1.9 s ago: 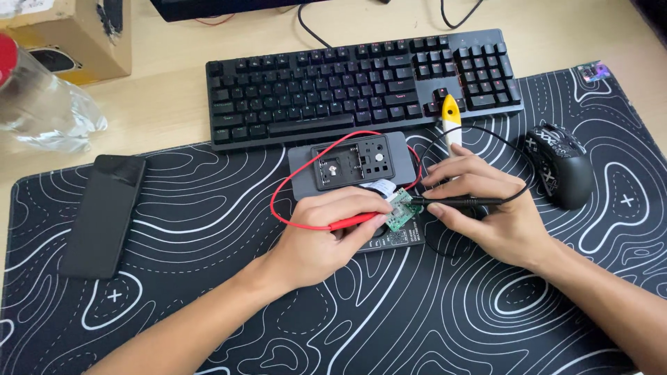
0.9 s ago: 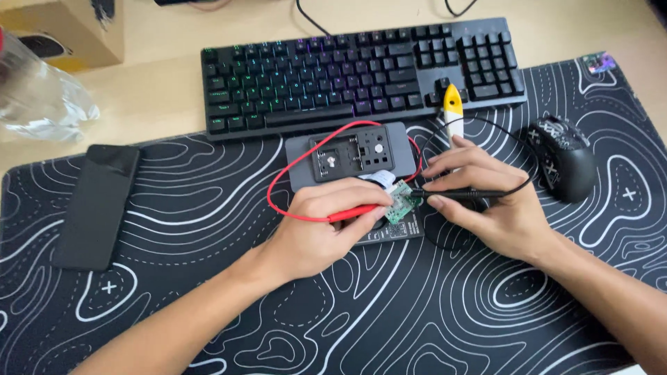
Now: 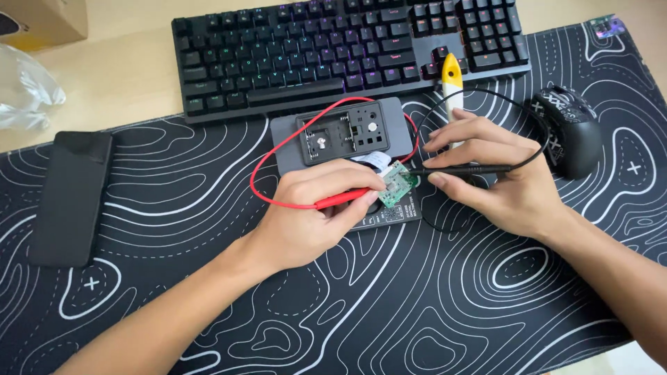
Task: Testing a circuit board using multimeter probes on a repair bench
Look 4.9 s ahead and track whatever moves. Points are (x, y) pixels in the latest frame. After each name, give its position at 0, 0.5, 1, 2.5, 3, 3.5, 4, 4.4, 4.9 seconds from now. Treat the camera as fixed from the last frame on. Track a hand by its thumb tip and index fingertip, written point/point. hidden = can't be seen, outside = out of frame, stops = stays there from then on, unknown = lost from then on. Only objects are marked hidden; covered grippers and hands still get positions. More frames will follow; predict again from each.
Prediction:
red multimeter probe: (341, 198) (339, 196) (352, 212) (346, 204) (348, 206) (348, 206) (346, 203) (342, 200) (344, 198)

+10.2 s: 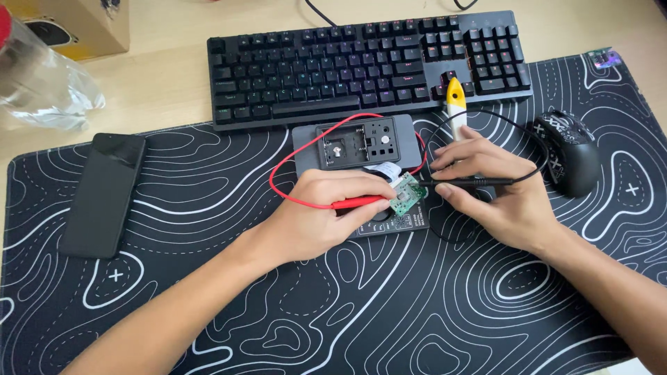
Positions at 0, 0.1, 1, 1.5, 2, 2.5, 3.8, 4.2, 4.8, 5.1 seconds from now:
red multimeter probe: (357, 202) (358, 202) (362, 225) (365, 229) (364, 229) (366, 230) (361, 209) (368, 209) stops
left hand: (386, 205)/(393, 198) (385, 205)/(392, 198) (393, 216)/(404, 205) (392, 215)/(400, 203) (381, 192)/(389, 197) (384, 197)/(393, 196) (386, 208)/(392, 199) stops

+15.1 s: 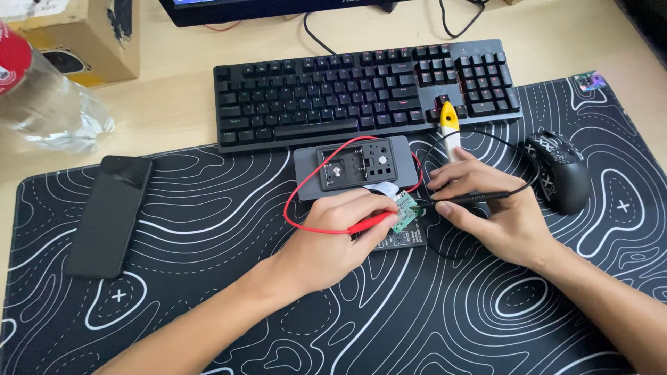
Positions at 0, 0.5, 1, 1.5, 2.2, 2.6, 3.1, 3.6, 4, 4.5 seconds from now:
red multimeter probe: (371, 222) (365, 224) (365, 224) (365, 224) (362, 223) (363, 223) (361, 225) (362, 218) (365, 210) (375, 195)
left hand: (393, 221)/(396, 214) (389, 221)/(392, 214) (389, 220)/(393, 215) (388, 221)/(392, 215) (388, 222)/(390, 217) (389, 221)/(392, 214) (389, 222)/(392, 217) (390, 222)/(377, 223) (391, 217)/(387, 215) (390, 209)/(394, 212)

